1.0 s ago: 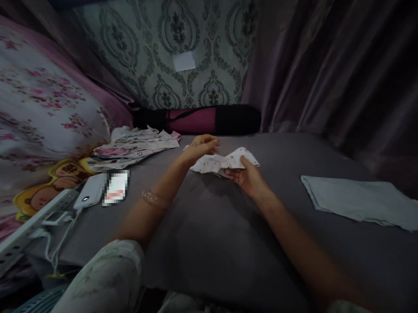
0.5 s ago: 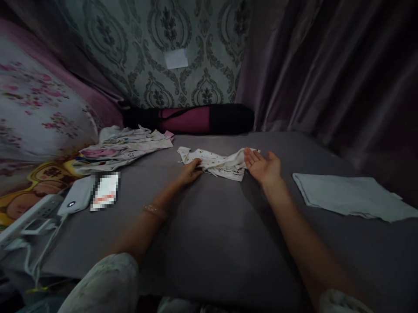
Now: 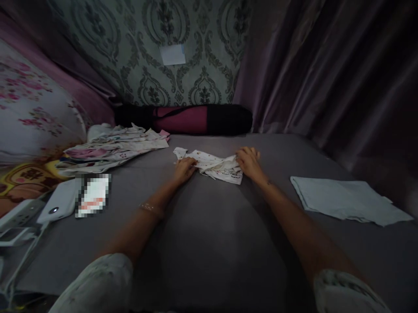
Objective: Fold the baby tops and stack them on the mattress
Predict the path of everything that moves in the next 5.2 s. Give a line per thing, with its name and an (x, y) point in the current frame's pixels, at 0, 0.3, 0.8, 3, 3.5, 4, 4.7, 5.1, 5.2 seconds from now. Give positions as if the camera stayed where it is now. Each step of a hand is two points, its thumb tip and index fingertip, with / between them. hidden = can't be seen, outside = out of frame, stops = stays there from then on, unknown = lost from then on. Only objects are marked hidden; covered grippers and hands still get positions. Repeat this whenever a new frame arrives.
white printed baby top: (218, 166) (218, 165) (202, 166) (212, 150) (210, 147) (199, 181) (211, 190) (213, 180) (213, 177)
left hand: (196, 168)/(197, 166) (193, 161)/(193, 163) (169, 134)/(169, 135) unknown
right hand: (238, 158)/(234, 155) (238, 154)/(237, 155) (241, 133)/(240, 135) (241, 118)/(239, 121) (242, 119)/(238, 120) (241, 130)/(241, 134) (229, 162)/(230, 163) (228, 154)/(229, 155) (228, 152)/(229, 153)

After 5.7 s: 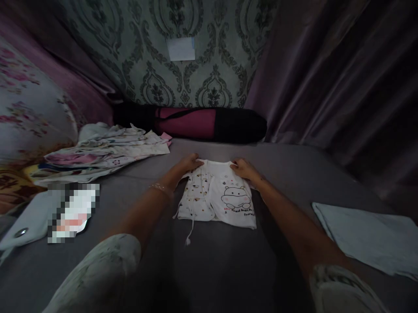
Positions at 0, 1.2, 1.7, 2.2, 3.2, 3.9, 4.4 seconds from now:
left hand: (203, 163)/(199, 165) (171, 187)/(161, 186) (164, 174)/(159, 171) (154, 168)/(156, 165) (193, 175)/(195, 165) (204, 211)/(208, 203) (215, 217)/(209, 206)
right hand: (232, 165)/(232, 165) (272, 199)/(280, 203) (278, 184)/(280, 185) (287, 181)/(283, 177) (245, 177)/(245, 168) (215, 215)/(214, 203) (225, 199)/(221, 200)

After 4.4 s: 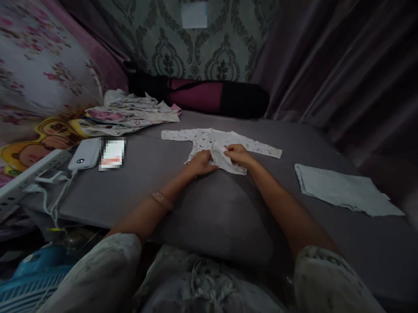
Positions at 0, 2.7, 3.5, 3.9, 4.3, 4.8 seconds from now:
left hand: (216, 167)/(212, 160) (210, 145)/(214, 145) (217, 143)/(215, 145) (215, 144)/(213, 143) (212, 147)/(211, 142) (217, 154)/(209, 151)
right hand: (225, 154)/(222, 155) (223, 139)/(220, 137) (224, 137)/(222, 136) (223, 138)/(222, 138) (221, 141)/(221, 139) (207, 136)/(208, 131)

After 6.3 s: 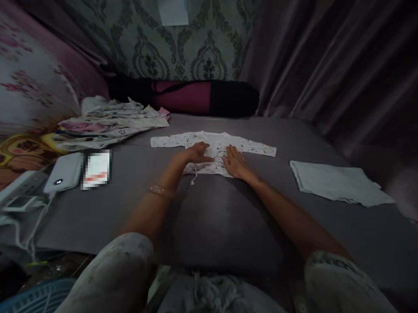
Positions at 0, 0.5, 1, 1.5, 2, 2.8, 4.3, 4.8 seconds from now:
left hand: (210, 162)/(208, 147) (184, 164)/(179, 163) (186, 170)/(189, 163) (186, 170)/(192, 169) (190, 167)/(193, 165) (212, 158)/(214, 150) (225, 141)/(223, 143) (241, 148)/(239, 141)
right hand: (223, 158)/(226, 148) (232, 169)/(234, 158) (240, 177)/(233, 173) (242, 176)/(231, 174) (238, 175)/(230, 174) (219, 153)/(217, 147) unknown

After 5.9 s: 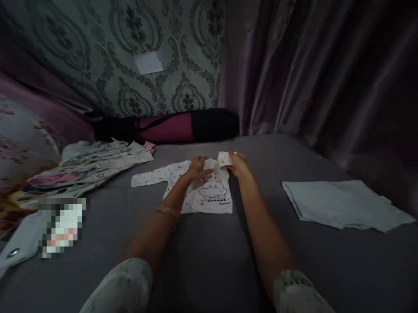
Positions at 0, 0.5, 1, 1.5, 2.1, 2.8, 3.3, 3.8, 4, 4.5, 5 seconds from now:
left hand: (213, 171)/(208, 158) (192, 173)/(191, 163) (194, 170)/(196, 167) unknown
right hand: (229, 153)/(227, 152) (219, 153)/(210, 156) (233, 152)/(228, 154) (206, 171)/(209, 164) (208, 169)/(212, 162) (198, 164)/(208, 158) (195, 168)/(207, 161) (179, 173)/(185, 165) (180, 173)/(185, 165) (180, 173)/(185, 164) (169, 174)/(174, 166)

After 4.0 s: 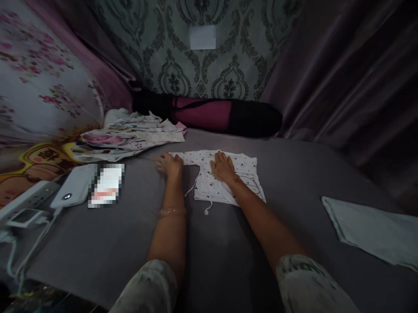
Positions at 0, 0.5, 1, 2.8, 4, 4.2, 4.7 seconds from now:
left hand: (176, 157)/(170, 155) (174, 161)/(169, 158) (172, 146)/(173, 141) (212, 160)/(213, 153) (224, 163)/(220, 156) (223, 159)/(219, 152) (219, 160)/(213, 153)
right hand: (212, 161)/(216, 154) (212, 161)/(216, 153) (202, 160)/(206, 152) (236, 159)/(235, 162) (230, 164)/(230, 157) (233, 161)/(235, 155) (238, 162)/(245, 157)

